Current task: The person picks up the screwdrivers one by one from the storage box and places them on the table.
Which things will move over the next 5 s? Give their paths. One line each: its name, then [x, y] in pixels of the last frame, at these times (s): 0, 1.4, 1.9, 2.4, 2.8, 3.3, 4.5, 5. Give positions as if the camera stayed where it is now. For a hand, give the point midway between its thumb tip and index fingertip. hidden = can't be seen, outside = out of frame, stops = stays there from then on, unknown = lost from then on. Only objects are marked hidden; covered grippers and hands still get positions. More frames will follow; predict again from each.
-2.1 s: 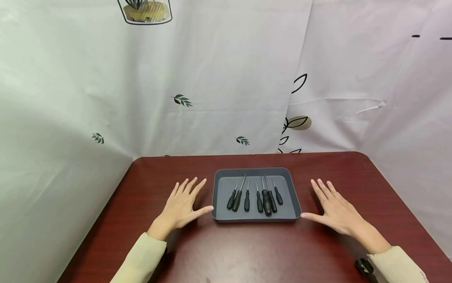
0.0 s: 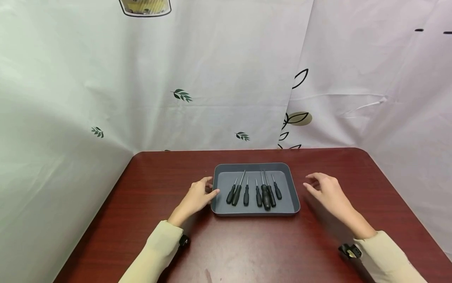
small black-handled screwdriver: [276, 187] [276, 187] [277, 189] [276, 188] [275, 185] [275, 182] [277, 179] [281, 178]
right hand: [305, 183] [276, 185] [275, 189] [273, 190] [273, 189] [276, 187] [277, 183] [281, 181]

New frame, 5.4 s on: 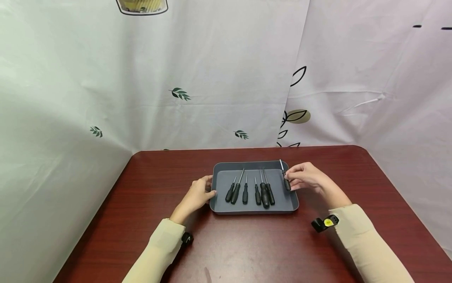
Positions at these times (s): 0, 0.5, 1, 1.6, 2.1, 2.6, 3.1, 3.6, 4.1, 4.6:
small black-handled screwdriver: [285, 175] [290, 175] [297, 176] [302, 179] [303, 181] [302, 182] stops
right hand: [284, 178] [290, 177] [298, 178] [302, 181] [303, 183] stops

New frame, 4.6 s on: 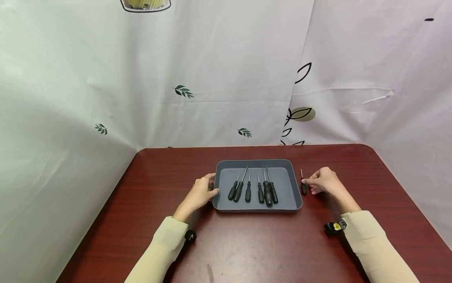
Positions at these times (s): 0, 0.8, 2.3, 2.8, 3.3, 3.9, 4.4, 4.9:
right hand: [305, 184] [305, 173] [278, 182] [272, 186] [271, 190] [271, 190] [272, 190] [274, 188]

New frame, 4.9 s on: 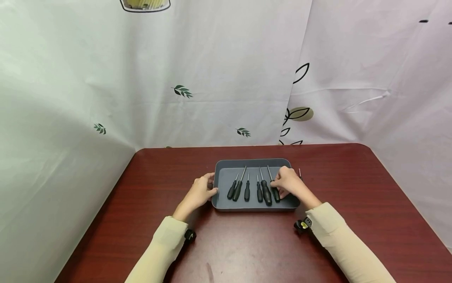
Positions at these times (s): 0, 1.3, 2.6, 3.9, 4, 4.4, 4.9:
long black-handled screwdriver: [273, 184] [276, 178] [286, 174] [299, 175] [300, 175] [306, 175] [310, 176]
right hand: [273, 187] [274, 182] [285, 178] [298, 179] [299, 179] [306, 179] [312, 179]

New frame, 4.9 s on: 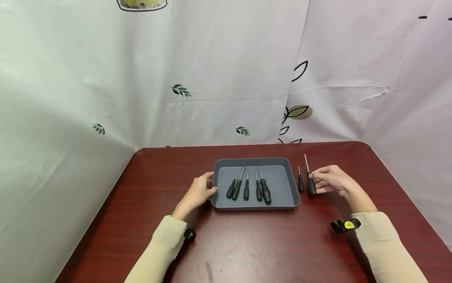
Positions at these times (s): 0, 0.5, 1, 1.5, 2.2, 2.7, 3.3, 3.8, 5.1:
long black-handled screwdriver: [309, 175] [314, 176] [317, 178] [319, 178] [320, 179] stops
right hand: [311, 178] [315, 180] [317, 182] [319, 182] [320, 183] [319, 183] [319, 183] [321, 183] [321, 176]

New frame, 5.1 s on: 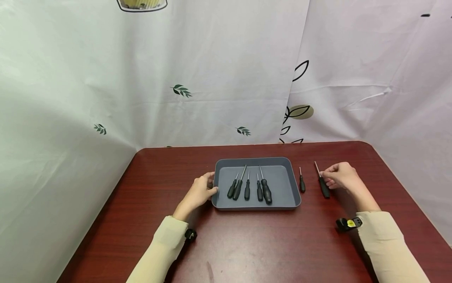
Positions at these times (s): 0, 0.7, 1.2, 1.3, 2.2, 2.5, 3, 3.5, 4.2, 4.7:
right hand: [322, 176] [309, 170] [294, 172] [290, 174] [272, 184] [268, 185] [263, 187] stops

